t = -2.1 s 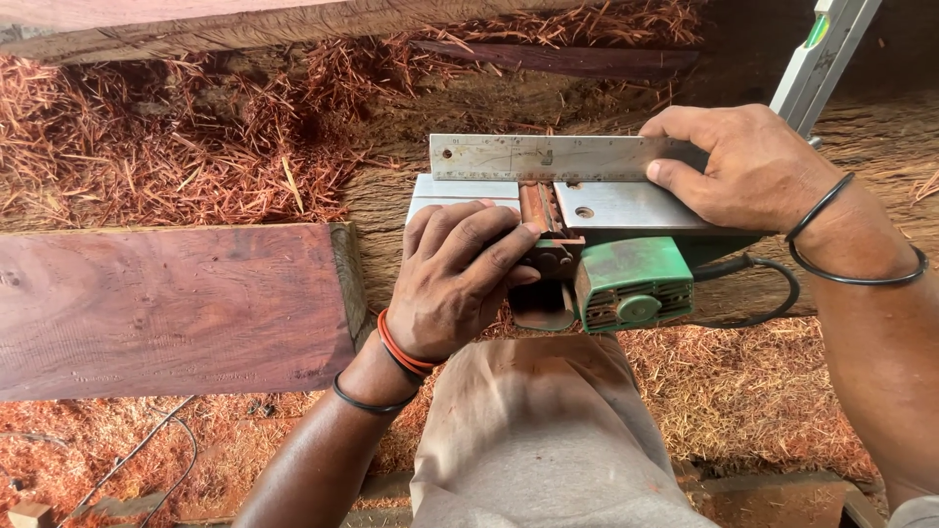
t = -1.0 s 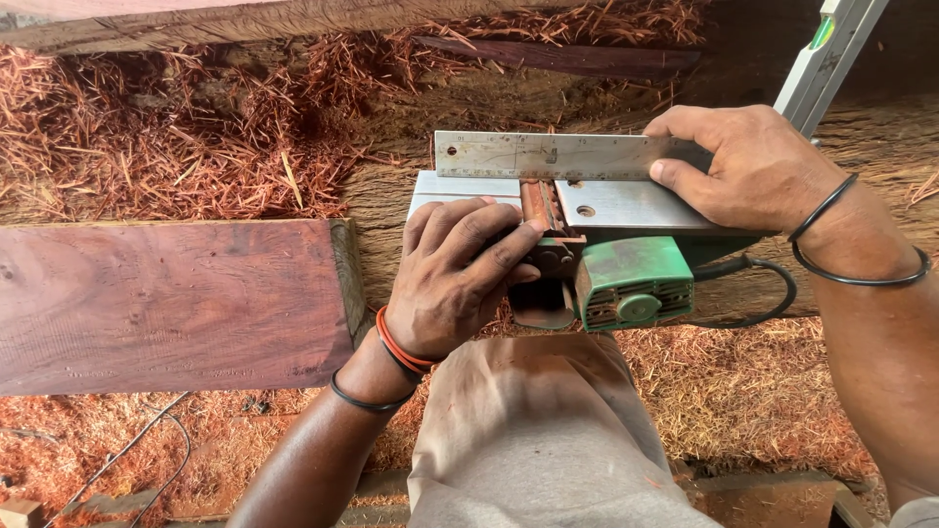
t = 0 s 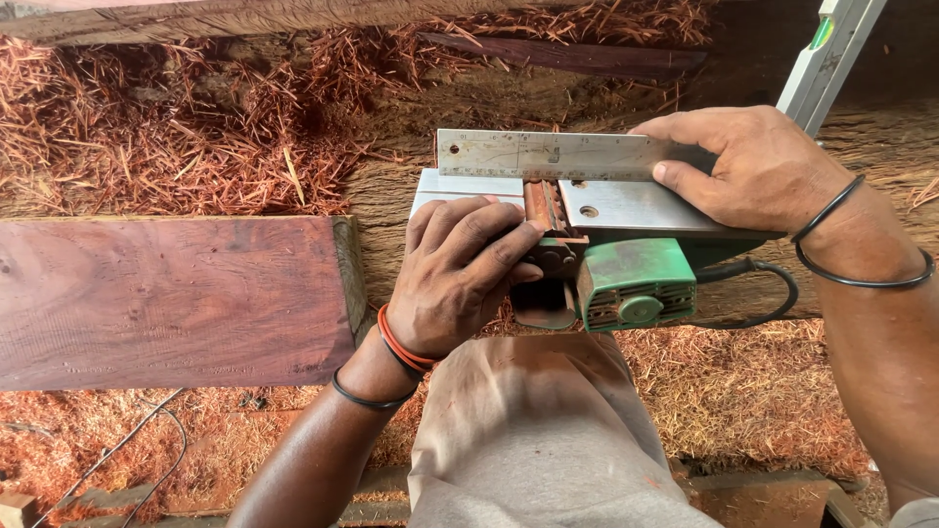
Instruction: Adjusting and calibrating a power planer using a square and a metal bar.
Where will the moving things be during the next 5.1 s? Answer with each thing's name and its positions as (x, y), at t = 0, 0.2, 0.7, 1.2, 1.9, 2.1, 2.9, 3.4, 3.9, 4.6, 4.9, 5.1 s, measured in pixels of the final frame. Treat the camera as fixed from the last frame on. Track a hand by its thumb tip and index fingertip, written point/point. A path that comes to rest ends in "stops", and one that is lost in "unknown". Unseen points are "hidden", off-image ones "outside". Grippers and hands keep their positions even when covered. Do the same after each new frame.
right hand: (658, 170)/(636, 137) (657, 172)/(625, 130) (655, 173)/(617, 131) (642, 171)/(630, 131) (643, 173)/(629, 135) (643, 173)/(629, 135) (642, 173)/(626, 134) (643, 172)/(626, 133) (644, 173)/(631, 134) (641, 175)/(630, 136) (641, 177)/(627, 138) (641, 177)/(622, 142)

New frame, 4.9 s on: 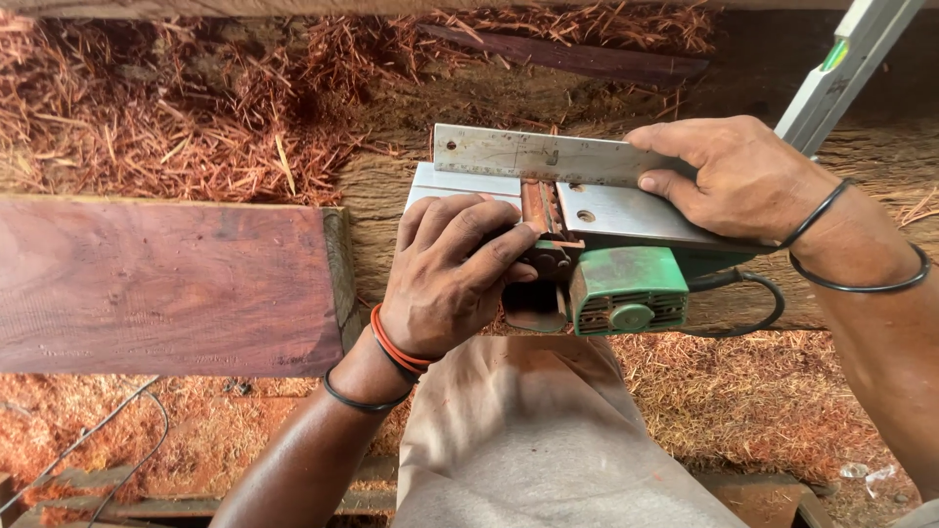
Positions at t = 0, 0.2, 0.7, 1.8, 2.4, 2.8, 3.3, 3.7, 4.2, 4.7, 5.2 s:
metal try square with level: (631, 163) (630, 165) (626, 165) (730, 200) (713, 209) (710, 208) (713, 202) (708, 205) (713, 203) stops
left hand: (531, 273)/(533, 229) (531, 271)/(536, 227) (528, 272)/(532, 228) (445, 270)/(450, 233) (434, 217)/(476, 215) (443, 205)/(485, 223) (444, 214)/(458, 216) (456, 194)/(488, 210) (446, 209)/(480, 223) (436, 210)/(462, 212) (450, 203)/(484, 214)
right hand: (643, 181)/(630, 141) (642, 181)/(625, 145) (637, 182)/(623, 146) (684, 272)/(736, 220) (684, 271)/(715, 206) (685, 271)/(720, 210) (683, 269)/(721, 206) (683, 273)/(719, 208) stops

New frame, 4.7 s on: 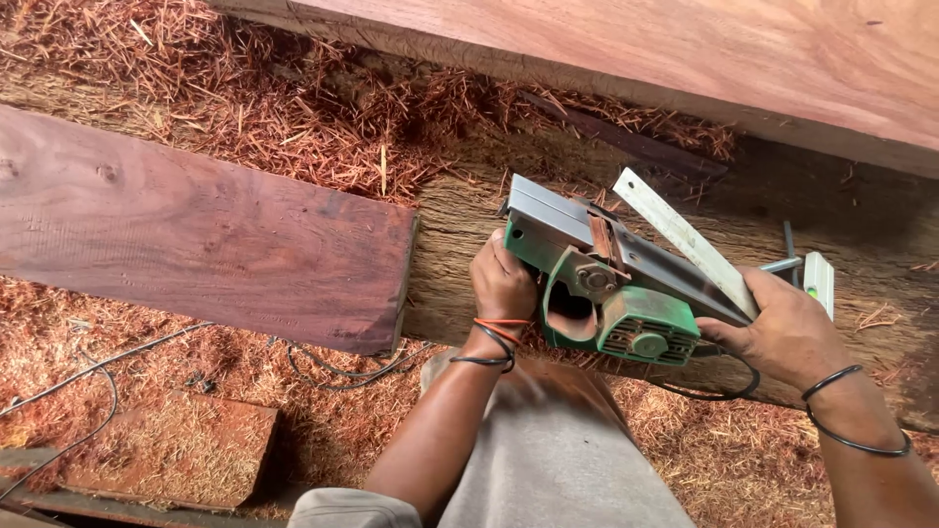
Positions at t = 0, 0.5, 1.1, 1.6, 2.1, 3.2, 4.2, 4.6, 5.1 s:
green electric planer: (609, 280) (609, 282) (596, 296) (621, 282) (628, 264) stops
metal try square with level: (722, 273) (728, 273) (747, 267) (706, 230) (672, 214) (659, 216) stops
left hand: (502, 233)/(518, 241) (509, 232)/(532, 249) (482, 265)/(504, 256) (564, 313)/(584, 266) (577, 273)/(596, 242) (575, 282)/(596, 239) stops
right hand: (694, 324)/(725, 281) (698, 328)/(730, 283) (732, 301)/(773, 309) (693, 245)/(705, 228) (670, 226)/(669, 201) (658, 228)/(664, 204) (655, 229)/(659, 208) stops

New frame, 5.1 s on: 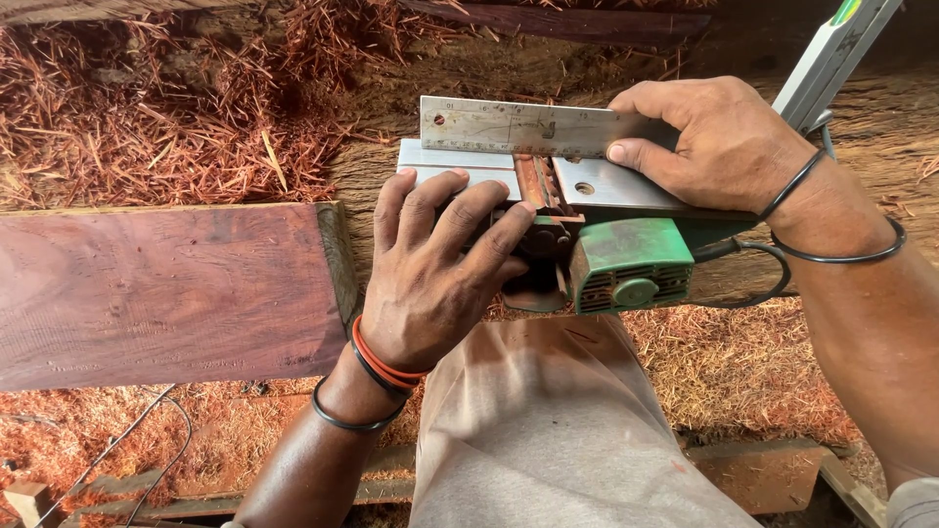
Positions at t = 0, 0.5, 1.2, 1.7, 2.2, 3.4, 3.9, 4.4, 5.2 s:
green electric planer: (575, 224) (574, 228) (572, 229) (572, 229) (571, 229) (571, 229) (566, 231) (565, 228) (595, 245)
metal try square with level: (613, 132) (609, 133) (605, 131) (605, 132) (604, 132) (604, 134) (603, 137) (600, 141) (849, 49)
left hand: (519, 267)/(526, 209) (524, 272)/(525, 209) (522, 262)/(527, 205) (520, 263)/(529, 204) (519, 261)/(531, 202) (520, 261)/(524, 209) (521, 263)/(521, 211) (518, 261)/(521, 211) (526, 284)/(528, 232)
right hand: (614, 153)/(610, 121) (612, 155)/(608, 125) (608, 152)/(577, 101) (607, 152)/(578, 104) (607, 151)/(579, 102) (609, 151)/(587, 104) (607, 152)/(584, 112) (609, 159)/(588, 117) (841, 81)/(863, 87)

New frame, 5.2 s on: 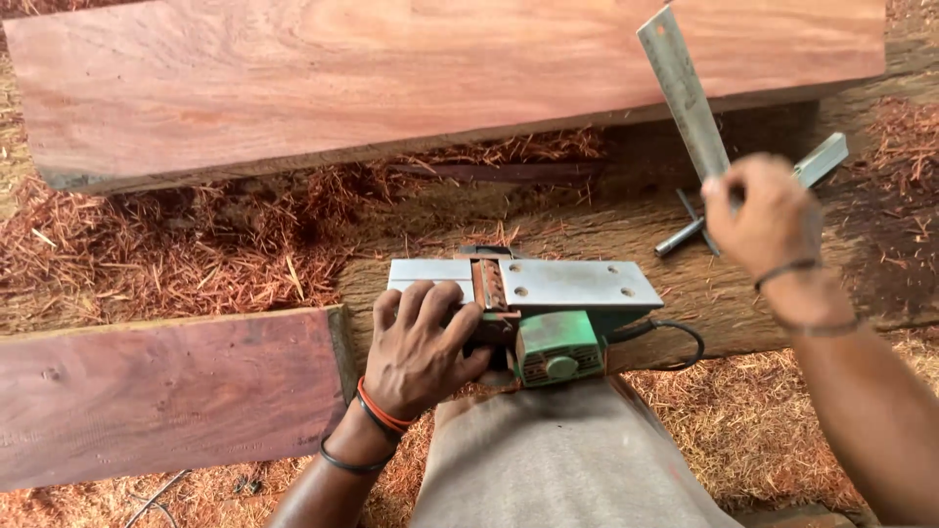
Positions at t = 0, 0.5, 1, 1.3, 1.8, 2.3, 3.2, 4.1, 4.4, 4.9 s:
green electric planer: (528, 312) (520, 305) (527, 297) (522, 296) (519, 295) stops
metal T-handle socket wrench: (684, 233) (658, 250) (543, 211) (488, 211) (484, 212) (474, 209) (479, 210) (468, 221) (479, 223) (476, 229)
right hand: (710, 185)/(729, 188) (675, 236)/(686, 230) (585, 223)/(579, 211) (513, 223)/(523, 225) (508, 226)/(522, 236) (505, 233)/(515, 232) (511, 226)/(532, 236) (496, 240)/(520, 245) (504, 244)/(532, 255) (502, 252)/(522, 259)

